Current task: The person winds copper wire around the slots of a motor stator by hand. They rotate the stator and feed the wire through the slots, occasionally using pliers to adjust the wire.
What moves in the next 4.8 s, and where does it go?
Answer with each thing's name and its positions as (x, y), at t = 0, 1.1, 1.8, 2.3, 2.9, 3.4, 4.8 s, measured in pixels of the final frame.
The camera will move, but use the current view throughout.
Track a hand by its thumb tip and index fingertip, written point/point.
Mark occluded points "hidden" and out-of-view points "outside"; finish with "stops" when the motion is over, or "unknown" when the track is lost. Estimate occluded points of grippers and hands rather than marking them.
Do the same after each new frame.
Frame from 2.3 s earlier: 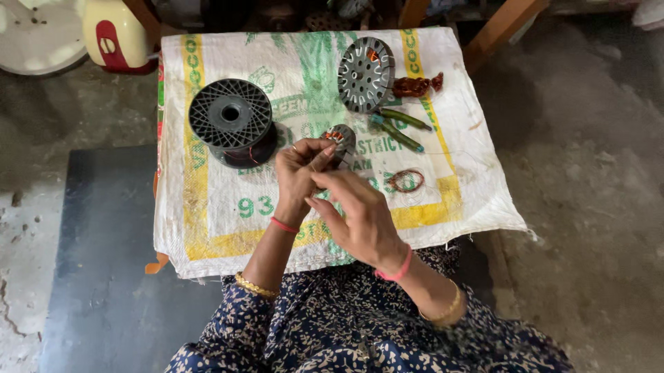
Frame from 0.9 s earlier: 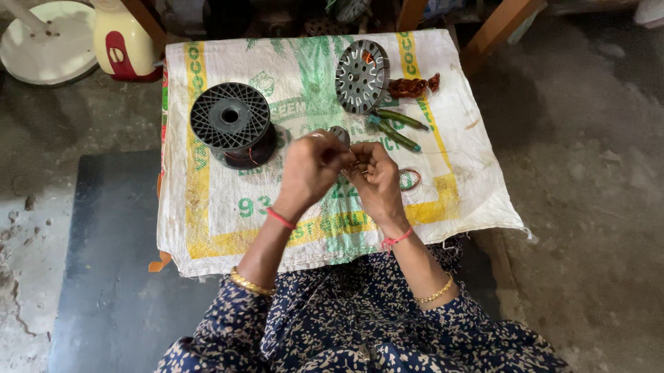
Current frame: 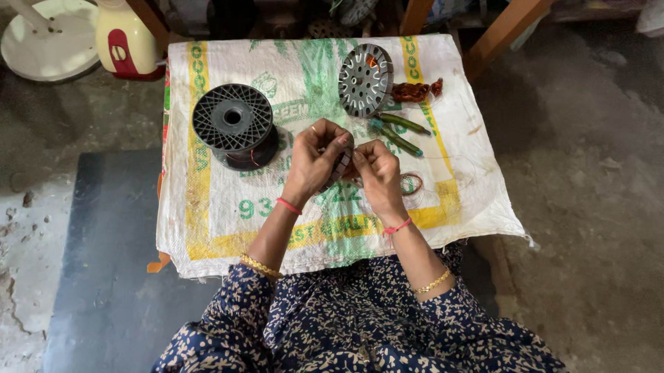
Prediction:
left hand: (345, 138)/(343, 141) (325, 145)/(326, 146) (305, 146)/(308, 145) (328, 160)/(328, 155) (328, 161)/(326, 145) (331, 159)/(318, 125) (337, 176)/(332, 155)
right hand: (355, 152)/(355, 157) (345, 165)/(343, 167) (351, 169)/(353, 163) (414, 154)/(404, 168) (381, 149)/(380, 127) (346, 154)/(343, 149) (351, 156)/(355, 158)

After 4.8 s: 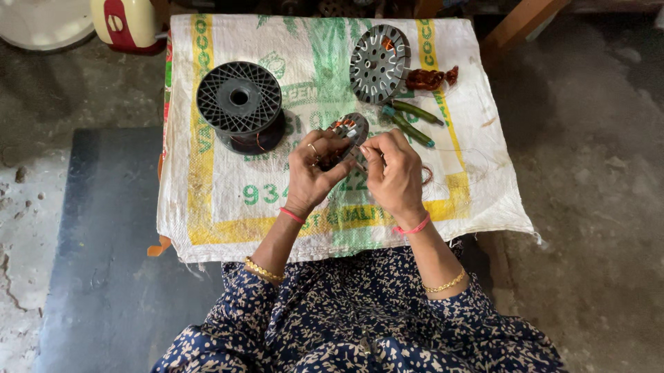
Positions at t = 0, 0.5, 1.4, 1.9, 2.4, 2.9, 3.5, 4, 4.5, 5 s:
left hand: (350, 166)/(345, 144) (350, 166)/(345, 145) (349, 172)/(343, 151) (347, 171)/(341, 151) (338, 158)/(338, 148) (342, 144)/(340, 145) (343, 142)/(339, 142) (350, 141)/(339, 144) (345, 138)/(341, 138) (340, 142)/(340, 138)
right hand: (367, 145)/(370, 147) (370, 160)/(368, 164) (373, 157)/(365, 157) (354, 164)/(353, 163) (352, 168)/(348, 170) (356, 167)/(358, 174) (355, 165)/(358, 173) (360, 163)/(356, 169) (360, 163)/(358, 172) (358, 162)/(352, 169)

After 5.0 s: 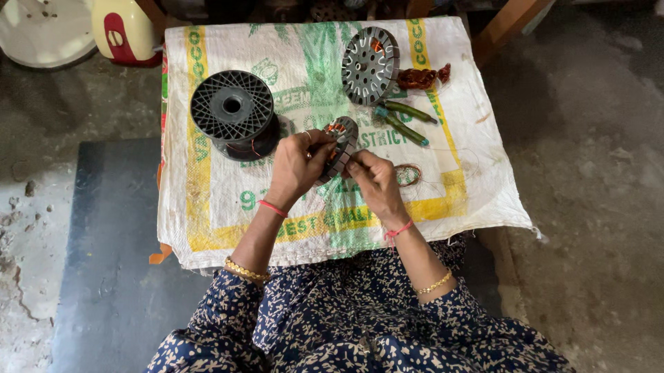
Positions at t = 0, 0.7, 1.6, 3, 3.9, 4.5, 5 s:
motor stator with copper windings and metal shaft: (336, 148) (336, 148) (341, 143) (299, 144) (280, 138) stops
left hand: (331, 144)/(331, 140) (331, 146)/(331, 142) (349, 156)/(335, 130) (274, 132)/(286, 138) (273, 162)/(232, 149) (313, 160)/(314, 163) (287, 159)/(285, 163)
right hand: (350, 164)/(345, 170) (350, 164)/(350, 173) (351, 155)/(350, 162) (368, 146)/(365, 144) (335, 129)/(332, 120) (321, 158)/(317, 154) (301, 153)/(306, 156)

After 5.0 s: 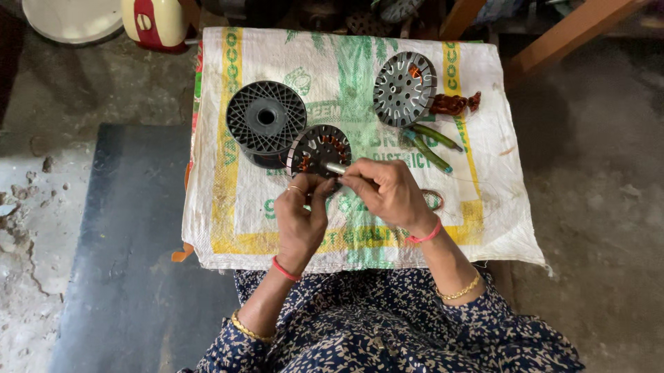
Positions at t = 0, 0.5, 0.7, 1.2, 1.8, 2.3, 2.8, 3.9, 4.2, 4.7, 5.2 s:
motor stator with copper windings and metal shaft: (320, 156) (320, 156) (327, 160) (330, 161) (331, 160) (329, 160) (327, 160) (331, 162) stops
left hand: (328, 182)/(325, 186) (320, 165)/(309, 150) (321, 159)/(312, 148) (318, 157)/(316, 152) (317, 159)/(308, 153) (316, 158)/(313, 155) (323, 164)/(313, 163) (318, 167)/(321, 156) (321, 170)/(322, 152) (322, 173)/(325, 157) (316, 163)/(316, 159)
right hand: (343, 180)/(347, 183) (359, 143)/(360, 152) (355, 148)/(357, 155) (351, 149)/(354, 155) (349, 150)/(351, 155) (348, 151)/(351, 155) (341, 143)/(343, 144) (336, 156)/(334, 149) stops

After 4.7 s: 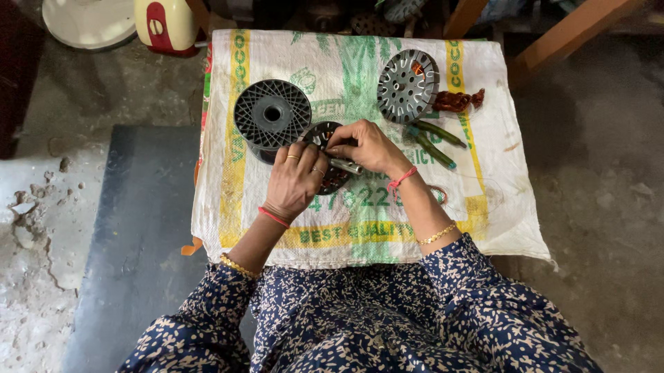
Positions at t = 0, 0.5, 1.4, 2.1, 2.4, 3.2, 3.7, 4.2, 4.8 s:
left hand: (319, 168)/(321, 152) (312, 159)/(312, 155) (314, 144)/(310, 145) (310, 144)/(308, 142) (308, 144)/(307, 141) (309, 144)/(308, 143) (311, 141)/(310, 140) (309, 155)/(300, 132) (315, 157)/(319, 139)

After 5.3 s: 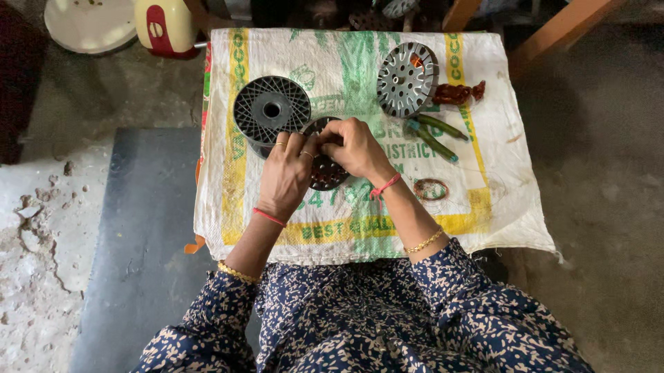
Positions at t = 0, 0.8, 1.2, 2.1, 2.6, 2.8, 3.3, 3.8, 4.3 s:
left hand: (308, 157)/(315, 136) (310, 160)/(308, 152) (313, 147)/(305, 146) (309, 143)/(306, 152) (311, 156)/(315, 145) (311, 159)/(312, 148) (312, 157)/(310, 146) (317, 149)/(304, 150) (309, 146)/(308, 153)

